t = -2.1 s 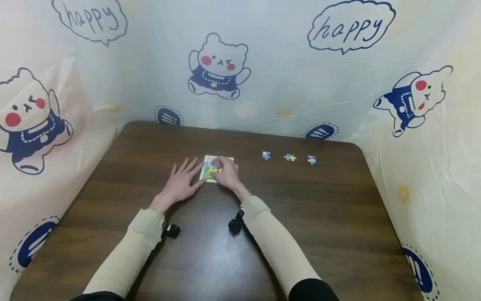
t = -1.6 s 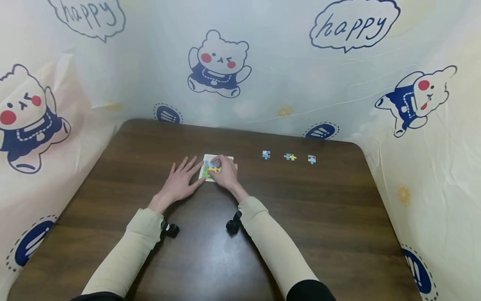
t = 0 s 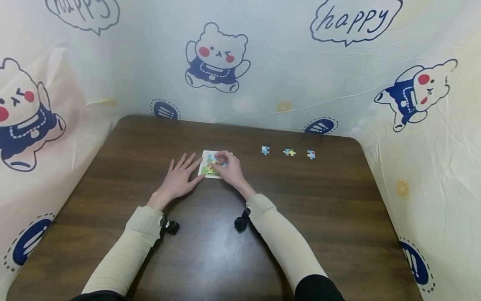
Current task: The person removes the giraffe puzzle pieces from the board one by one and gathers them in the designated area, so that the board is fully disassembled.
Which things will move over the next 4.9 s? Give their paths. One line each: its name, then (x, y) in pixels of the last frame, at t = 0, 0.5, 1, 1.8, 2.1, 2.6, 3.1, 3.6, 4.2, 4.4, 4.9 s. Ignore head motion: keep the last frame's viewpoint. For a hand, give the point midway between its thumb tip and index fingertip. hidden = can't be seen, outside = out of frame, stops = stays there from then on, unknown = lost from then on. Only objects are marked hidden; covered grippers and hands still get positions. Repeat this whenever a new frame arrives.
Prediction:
blue puzzle piece with green and yellow edge: (215, 160) (242, 160) (261, 169) (265, 173) stops
right hand: (206, 161) (236, 161) (255, 170) (259, 171) (251, 166) (223, 161) (210, 162) (208, 165) (207, 165) (207, 165) (211, 163)

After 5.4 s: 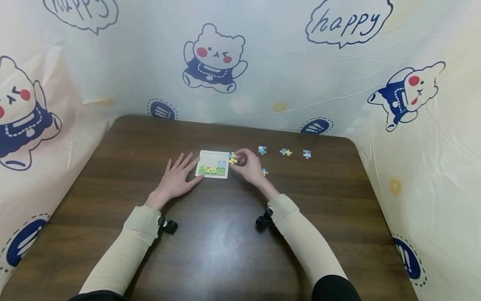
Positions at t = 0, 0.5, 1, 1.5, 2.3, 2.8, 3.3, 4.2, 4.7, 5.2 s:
yellow and blue puzzle piece: (233, 158) (260, 162) (284, 169) (287, 172) stops
right hand: (226, 160) (253, 164) (278, 170) (281, 173) (270, 167) (244, 163) (223, 164) (216, 165) stops

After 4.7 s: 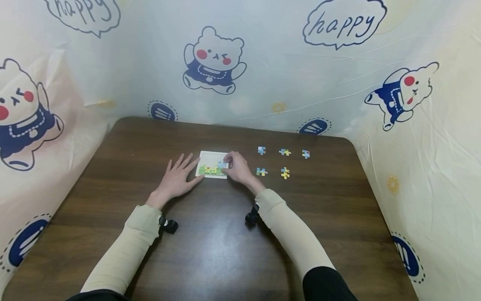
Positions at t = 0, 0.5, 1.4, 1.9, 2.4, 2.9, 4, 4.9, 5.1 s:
light blue puzzle piece: (222, 165) (222, 165) (222, 165) (225, 163) (249, 161) (285, 165) (309, 175) stops
right hand: (216, 165) (215, 165) (215, 166) (219, 163) (244, 161) (281, 165) (305, 175) (272, 167) (249, 166)

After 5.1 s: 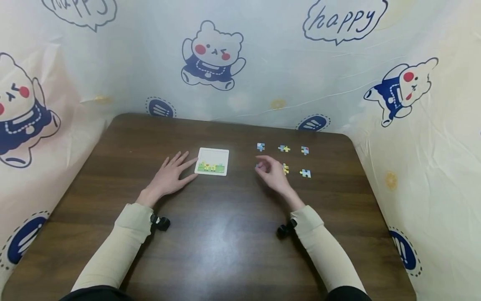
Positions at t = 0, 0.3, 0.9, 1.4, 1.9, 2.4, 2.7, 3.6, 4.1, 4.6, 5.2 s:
green corner puzzle piece with yellow tabs: (201, 167) (201, 167) (201, 167) (201, 166) (202, 166) (202, 166) (201, 167) (199, 168) (201, 167) (227, 171) (258, 186)
right hand: (249, 163) (219, 164) (198, 167) (198, 167) (198, 167) (197, 166) (197, 167) (194, 169) (196, 168) (222, 174) (253, 189)

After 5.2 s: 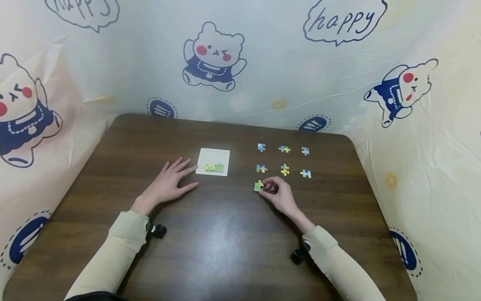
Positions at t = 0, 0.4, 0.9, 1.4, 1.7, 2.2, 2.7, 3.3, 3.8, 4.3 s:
right hand: (254, 189) (256, 190) (253, 185) (222, 171) (207, 167) (202, 168) stops

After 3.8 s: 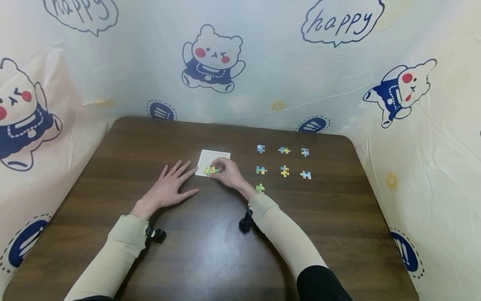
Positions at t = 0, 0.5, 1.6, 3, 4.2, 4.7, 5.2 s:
yellow and green puzzle piece: (210, 171) (210, 171) (233, 179) (287, 195) stops
right hand: (203, 172) (201, 172) (226, 181) (281, 197) (228, 169) (211, 171) (211, 171)

